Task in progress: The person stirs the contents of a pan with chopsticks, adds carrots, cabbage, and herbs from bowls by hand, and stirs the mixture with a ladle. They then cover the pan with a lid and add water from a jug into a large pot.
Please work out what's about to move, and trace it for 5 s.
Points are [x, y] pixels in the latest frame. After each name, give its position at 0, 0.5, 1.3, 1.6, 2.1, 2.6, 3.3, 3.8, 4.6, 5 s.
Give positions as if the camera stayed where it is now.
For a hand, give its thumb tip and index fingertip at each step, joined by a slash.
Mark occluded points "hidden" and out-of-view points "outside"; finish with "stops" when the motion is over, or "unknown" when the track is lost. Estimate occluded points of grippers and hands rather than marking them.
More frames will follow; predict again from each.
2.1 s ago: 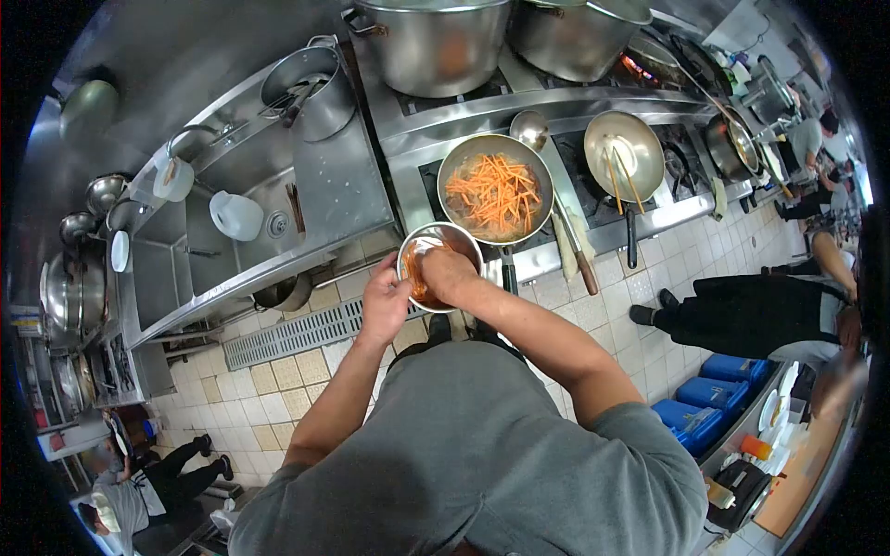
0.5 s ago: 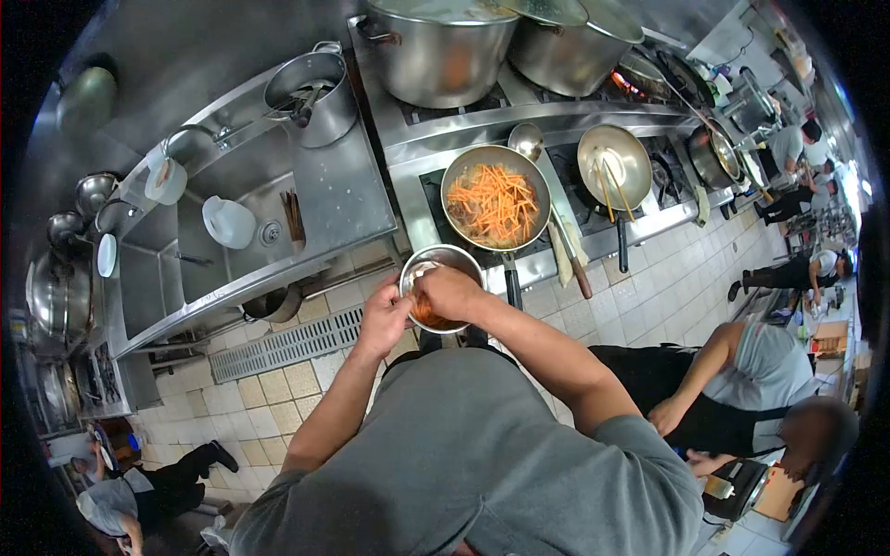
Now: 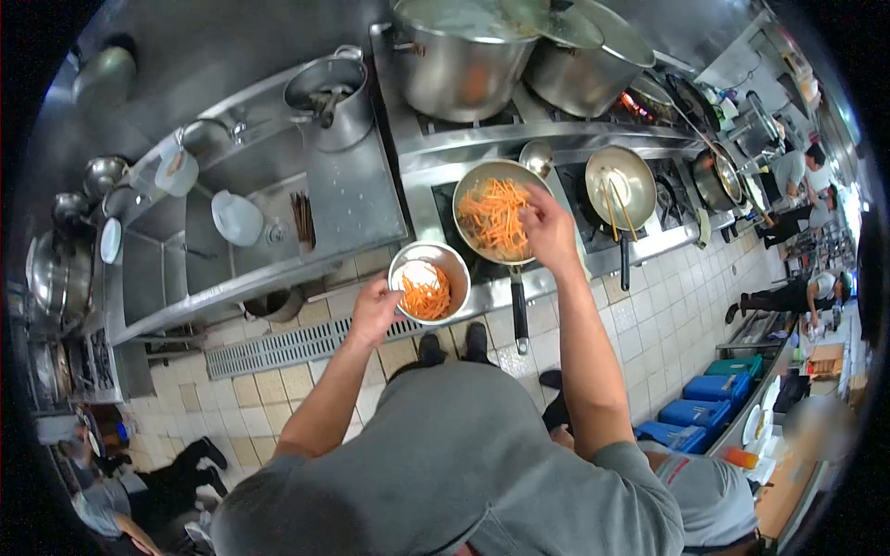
steel container of carrot strips: [428, 282] [523, 293] outside hidden hidden hidden hidden hidden hidden hidden
steel container of shredded cabbage: hidden hidden hidden hidden hidden hidden hidden hidden [675, 468] [605, 379]
left hand: [398, 291]/[402, 283] [481, 280]/[489, 277] [641, 387]/[632, 391] [663, 433]/[655, 433] [670, 494]/[663, 492] [667, 545]/[662, 542] [659, 546]/[655, 543] [660, 548]/[654, 547] [676, 475]/[681, 438] [590, 394]/[584, 350]
right hand: [525, 207]/[522, 199] [559, 334]/[557, 301] outside unknown

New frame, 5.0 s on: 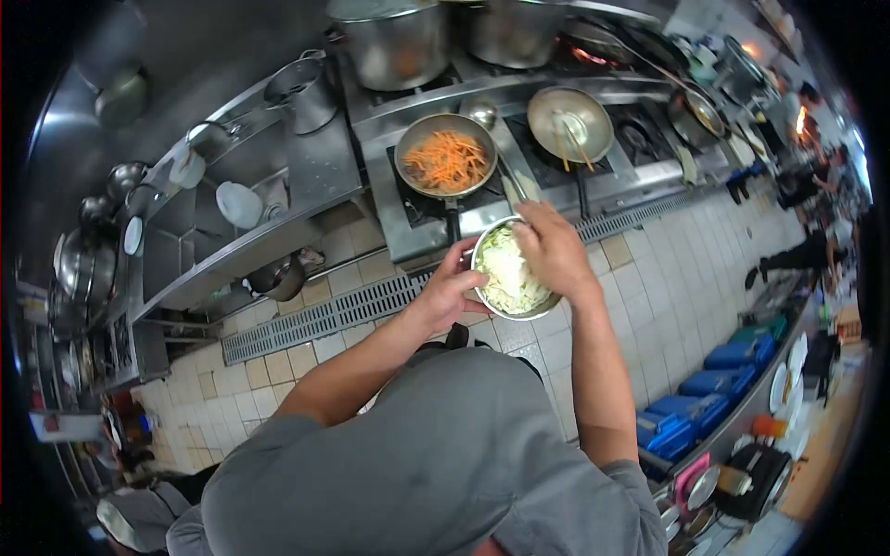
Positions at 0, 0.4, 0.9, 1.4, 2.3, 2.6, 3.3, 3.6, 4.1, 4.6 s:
steel container of shredded cabbage: [516, 268] [447, 206] [436, 151] [427, 141] [378, 164] [343, 202] [330, 216] [337, 208] stops
handful of shredded cabbage: hidden hidden [427, 141] [415, 129] [446, 136] [422, 151] [450, 140] [454, 146] [438, 143] [432, 139]
left hand: [488, 277]/[486, 238] [433, 230]/[413, 214] [430, 161]/[406, 161] [417, 152]/[396, 149] [367, 178]/[352, 176] [334, 215]/[324, 206] [320, 232]/[309, 220] [325, 225]/[313, 213] stops
right hand: [520, 228]/[523, 202] [435, 214]/[447, 178] [430, 150]/[425, 132] [423, 130]/[408, 120] [446, 137]/[442, 126] [427, 149]/[422, 137] [449, 127]/[447, 120] [456, 134]/[452, 129] [440, 141]/[443, 137] [437, 136]/[432, 126]

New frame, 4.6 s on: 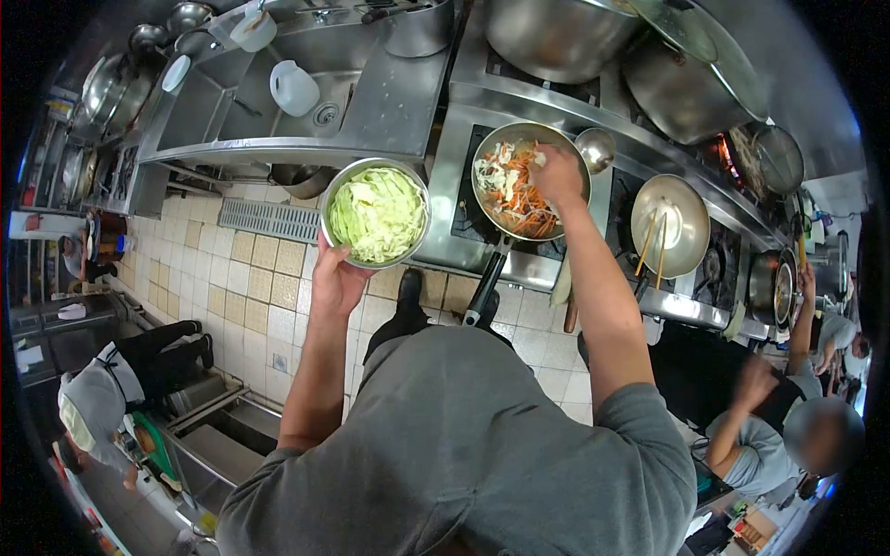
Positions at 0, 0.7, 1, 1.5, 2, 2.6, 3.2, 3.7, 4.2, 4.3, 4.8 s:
steel container of shredded cabbage: [375, 213] [382, 212] [433, 212] [486, 185] [507, 171] [446, 146] [400, 200] [379, 203] [388, 212] stops
handful of shredded cabbage: hidden hidden hidden [489, 174] [527, 143] [564, 178] [512, 173] [532, 163] [544, 161] [531, 163] [512, 178]
left hand: [347, 240]/[344, 205] [355, 240]/[352, 202] [404, 235]/[390, 203] [471, 200]/[449, 170] [484, 184]/[464, 157] [424, 165]/[409, 147] [372, 225]/[370, 192] [353, 229]/[359, 194] [361, 240]/[361, 202] [360, 240]/[362, 202] [366, 239]/[368, 202]
right hand: [537, 163]/[539, 145] [533, 172]/[536, 161] [460, 200]/[469, 185] [488, 184]/[492, 161] [528, 152]/[528, 141] [570, 179]/[568, 173] [558, 153]/[554, 148] [521, 178]/[522, 166] [552, 160]/[551, 150] [551, 162]/[547, 150] [533, 189]/[530, 186]

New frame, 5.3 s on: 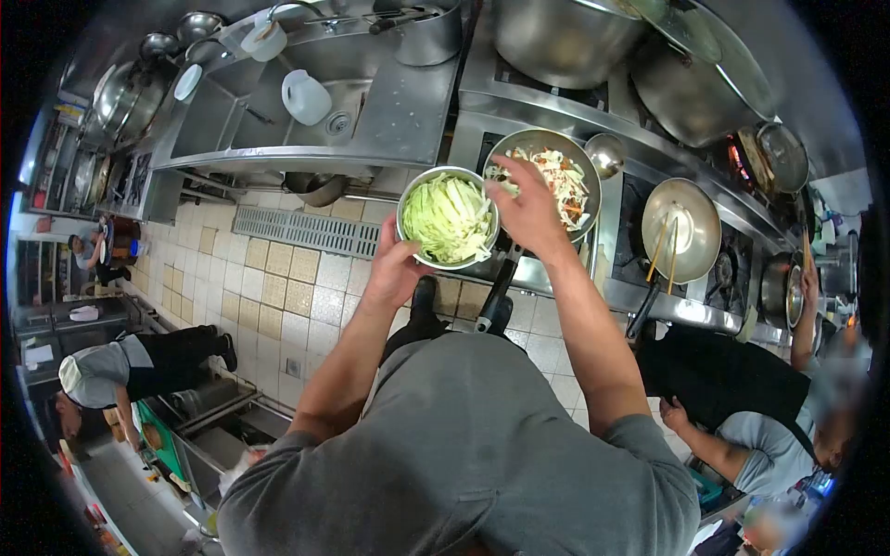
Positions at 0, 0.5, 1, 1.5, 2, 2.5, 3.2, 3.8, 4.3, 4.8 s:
steel container of shredded cabbage: [446, 217] [482, 193] [478, 180] [431, 200] [470, 206] [473, 256] outside outside stops
left hand: [416, 239]/[409, 206] [456, 212]/[439, 183] [454, 199]/[442, 176] [406, 224]/[399, 193] [447, 227]/[437, 197] [433, 246]/[452, 210] outside outside outside outside
right hand: [496, 177]/[500, 158] [499, 223]/[517, 207] [580, 178]/[577, 175] [555, 175]/[555, 173] [492, 200]/[492, 201] [569, 329]/[587, 294] outside outside outside outside

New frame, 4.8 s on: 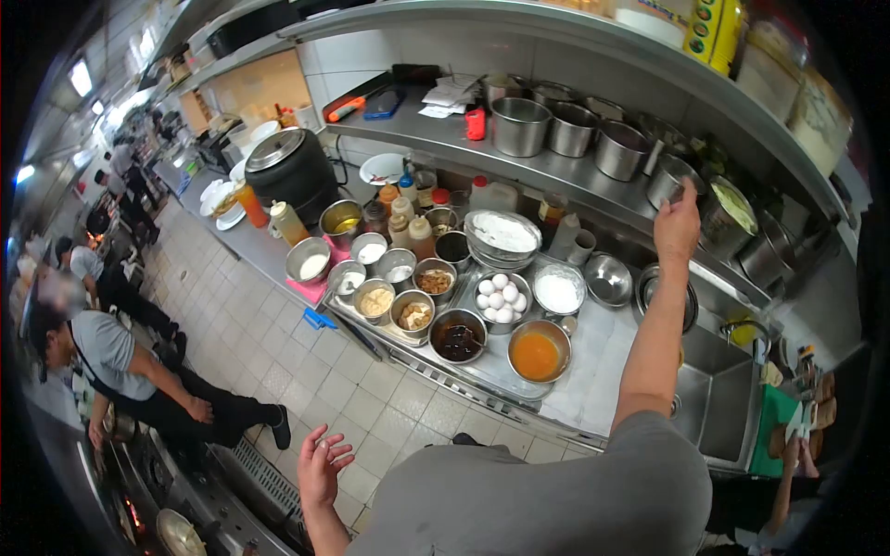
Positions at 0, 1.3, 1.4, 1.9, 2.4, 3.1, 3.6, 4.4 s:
small steel cup of green herbs: hidden [310, 472] [304, 504] outside outside outside outside outside
left hand: [323, 439]/[323, 424] [317, 495]/[315, 503] [312, 522]/[312, 529] outside outside outside outside outside
right hand: [664, 196]/[678, 181] [319, 486]/[312, 478] [320, 516]/[313, 508] outside outside outside unknown

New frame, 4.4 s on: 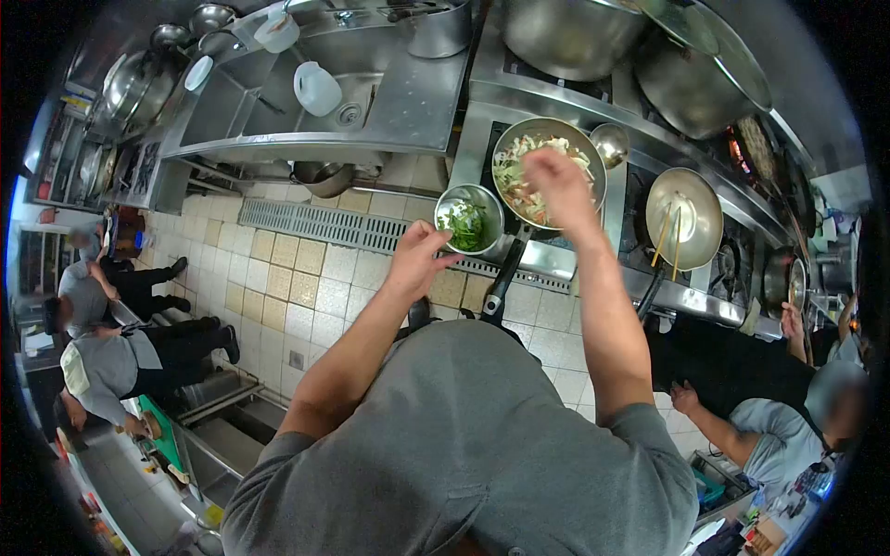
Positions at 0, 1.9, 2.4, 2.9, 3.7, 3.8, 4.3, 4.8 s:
small steel cup of green herbs: [469, 220] [386, 240] [373, 246] [383, 242] [295, 286] [274, 321] [239, 475] outside
left hand: [446, 229]/[437, 234] [368, 256]/[371, 240] [356, 264]/[359, 241] [364, 260]/[369, 237] [284, 306]/[291, 291] [271, 346]/[274, 337] [250, 484]/[253, 489] outside
right hand: [523, 165]/[519, 162] [572, 173]/[569, 169] [558, 155]/[557, 151] [547, 177]/[548, 171] [568, 194]/[573, 181] [544, 181]/[549, 160] [344, 254]/[355, 253] [262, 354]/[274, 349]

